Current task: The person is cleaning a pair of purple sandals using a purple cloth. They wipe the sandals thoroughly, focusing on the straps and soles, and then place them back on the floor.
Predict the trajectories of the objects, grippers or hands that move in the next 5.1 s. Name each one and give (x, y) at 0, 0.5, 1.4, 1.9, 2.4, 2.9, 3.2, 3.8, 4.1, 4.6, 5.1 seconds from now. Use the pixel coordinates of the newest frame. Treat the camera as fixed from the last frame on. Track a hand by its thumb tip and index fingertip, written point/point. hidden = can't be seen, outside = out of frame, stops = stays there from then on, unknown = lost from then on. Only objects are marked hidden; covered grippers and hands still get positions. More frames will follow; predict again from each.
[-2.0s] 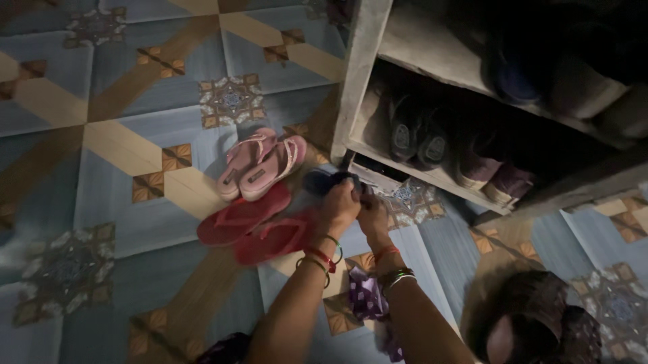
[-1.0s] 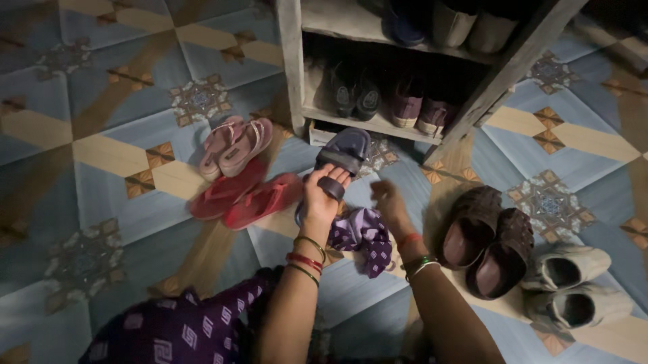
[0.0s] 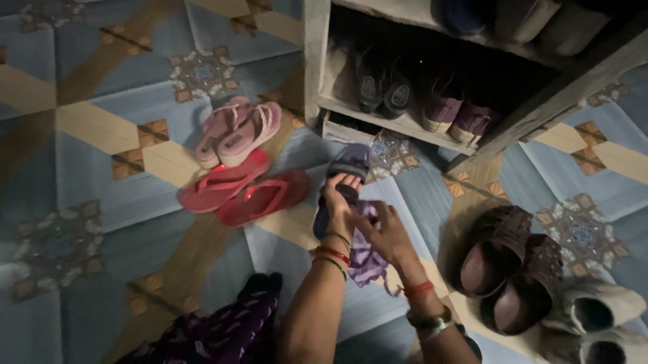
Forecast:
dark purple strapped sandal: (341, 189) (341, 184) (337, 172) (331, 202) (352, 204) (352, 204) (356, 203) (365, 197) (375, 185) (385, 157) (395, 174)
purple patterned cloth: (367, 253) (367, 253) (367, 253) (367, 253) (367, 253) (367, 253) (367, 253) (393, 209) (394, 166) (419, 166) hidden
left hand: (336, 176)/(346, 173) (335, 174)/(343, 172) (330, 161)/(338, 157) (346, 180)/(347, 193) (427, 224)/(411, 212) (385, 194)/(378, 193) (343, 215)/(343, 221) (345, 196)/(353, 193) (350, 184)/(364, 184) (346, 157)/(378, 150) (355, 161)/(395, 150)
right hand: (364, 216)/(373, 203) (324, 256)/(332, 223) (342, 233)/(331, 229) (396, 188)/(393, 180) (395, 165)/(402, 160) (385, 162)/(388, 156) (392, 198)/(398, 188) (402, 218)/(405, 217) (368, 209)/(373, 200) (394, 185)/(402, 175) (407, 191)/(413, 187)

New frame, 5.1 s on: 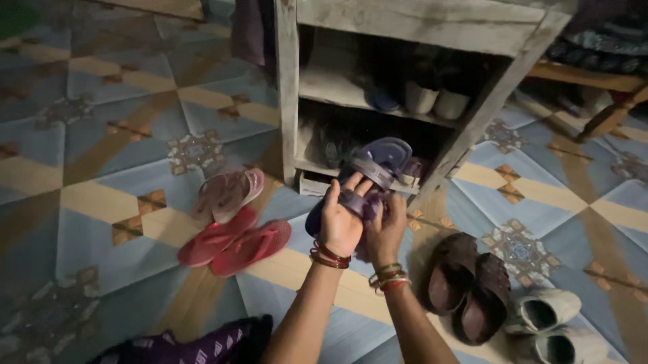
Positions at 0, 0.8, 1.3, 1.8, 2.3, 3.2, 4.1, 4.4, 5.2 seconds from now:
dark purple strapped sandal: (362, 185) (384, 187) (389, 209) (378, 221) (370, 216) (353, 226) (361, 230) (356, 220) (340, 223)
purple patterned cloth: (375, 207) hidden outside outside (372, 346) (430, 345) (411, 334) outside (423, 310)
left hand: (333, 181)/(364, 172) (361, 152)/(392, 134) (368, 170)/(398, 175) (352, 197)/(375, 193) (346, 193)/(369, 193) (332, 192)/(380, 198) (338, 196)/(380, 187) (315, 192)/(355, 181) (376, 212)/(381, 203)
right hand: (376, 204)/(380, 201) (391, 210)/(404, 197) (390, 214)/(399, 207) (361, 226)/(369, 216) (360, 223)/(369, 214) (390, 225)/(400, 216) (405, 203)/(404, 200) (370, 232)/(377, 226) (390, 198)/(391, 189)

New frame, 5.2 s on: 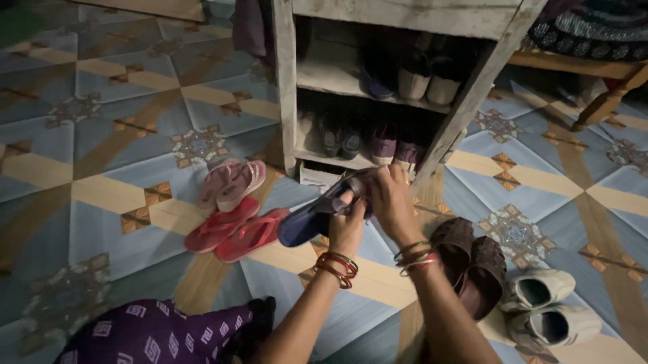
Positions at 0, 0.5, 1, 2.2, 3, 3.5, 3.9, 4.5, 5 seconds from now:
dark purple strapped sandal: (331, 205) (331, 204) (328, 202) (349, 198) (334, 191) (322, 189) (327, 192) (331, 200) (334, 207)
purple patterned cloth: (372, 192) (380, 193) (385, 190) (384, 192) (392, 191) (378, 175) (393, 181) (354, 186) (356, 187)
left hand: (363, 198)/(366, 191) (366, 194)/(367, 188) (362, 195)/(362, 190) (332, 189)/(335, 182) (338, 179)/(343, 178) (355, 185)/(355, 184) (362, 191)/(363, 190) (367, 220)/(369, 216) (370, 225)/(369, 222)
right hand: (373, 184)/(372, 175) (382, 181)/(382, 173) (388, 178)/(389, 171) (396, 183)/(394, 183) (383, 183)/(396, 177) (379, 183)/(378, 171) (397, 176)/(409, 172) (351, 199)/(348, 186) (350, 194)/(350, 188)

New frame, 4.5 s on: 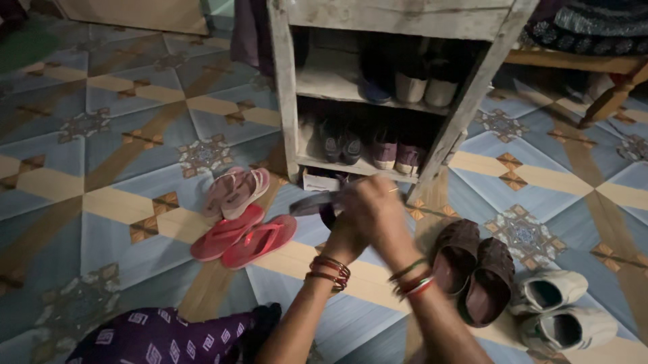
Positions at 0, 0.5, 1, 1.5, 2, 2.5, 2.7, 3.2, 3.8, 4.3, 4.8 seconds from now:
dark purple strapped sandal: (334, 204) (337, 211) (335, 200) (348, 214) (343, 215) (343, 207) (356, 219) (361, 205) (352, 186) (338, 175) (354, 181)
purple patterned cloth: (354, 190) (356, 190) (368, 191) (352, 195) (353, 195) (378, 187) (360, 188) (352, 190) (341, 196) (357, 220) (381, 172)
left hand: (370, 224)/(373, 220) (373, 228)/(373, 225) (364, 214)/(370, 189) (374, 230)/(378, 219) (382, 235)/(389, 224) (353, 186)/(362, 183) (347, 196)/(366, 193) (325, 179)/(355, 181) (308, 175)/(336, 167) (292, 174)/(317, 151) (312, 177)/(346, 161)
right hand: (351, 203)/(348, 190) (350, 198)/(351, 192) (370, 193)/(376, 186) (342, 212)/(347, 203) (349, 207)/(356, 198) (373, 189)/(378, 182) (368, 173)/(374, 170) (344, 205)/(342, 194) (340, 219)/(344, 207) (355, 212)/(347, 207) (368, 179)/(373, 167)

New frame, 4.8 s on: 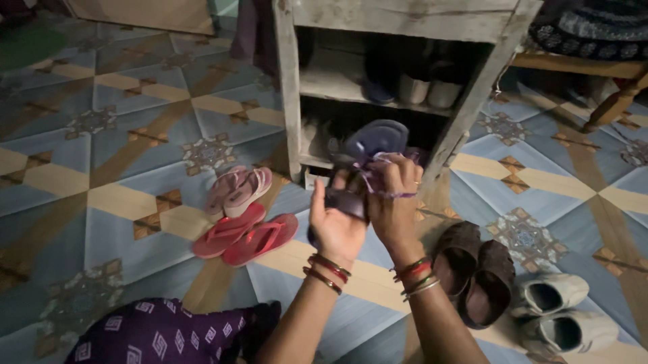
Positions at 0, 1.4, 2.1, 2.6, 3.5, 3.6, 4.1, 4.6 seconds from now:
dark purple strapped sandal: (356, 182) (328, 171) (386, 163) (321, 181) (343, 192) (345, 190) (306, 170) (360, 151)
purple patterned cloth: (383, 174) (356, 227) (422, 180) (359, 215) (365, 195) (368, 190) (353, 189) (389, 161)
left hand: (315, 178)/(349, 162) (303, 171)/(319, 155) (360, 182)/(363, 178) (306, 159)/(310, 173) (306, 176)/(318, 189) (313, 175)/(320, 185) (345, 173)/(345, 176) (414, 203)/(407, 176)
right hand: (370, 180)/(375, 168) (343, 229)/(356, 210) (408, 184)/(417, 176) (342, 221)/(352, 205) (350, 217)/(341, 199) (359, 209)/(350, 194) (338, 233)/(333, 210) (386, 192)/(395, 159)

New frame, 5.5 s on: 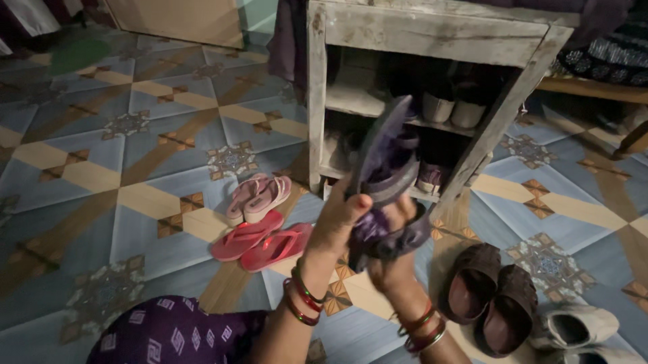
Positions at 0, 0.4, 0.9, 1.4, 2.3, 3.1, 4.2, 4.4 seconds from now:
dark purple strapped sandal: (385, 184) (358, 176) (341, 171) (339, 171) (393, 202) (394, 217) (397, 185) (392, 192)
purple patterned cloth: (375, 220) (358, 202) (358, 233) (362, 229) (391, 191) (449, 176) (479, 200) (461, 192)
left hand: (363, 203)/(389, 182) (331, 184)/(368, 170) (303, 166)/(349, 163) (303, 165)/(342, 163) (369, 196)/(391, 186) (362, 204)/(402, 205) (390, 194)/(385, 186) (376, 203)/(395, 176)
right hand: (370, 220)/(377, 196) (361, 232)/(354, 211) (358, 251)/(353, 226) (363, 243)/(353, 219) (389, 215)/(389, 182) (444, 192)/(463, 156) (470, 190)/(466, 184) (464, 188)/(469, 173)

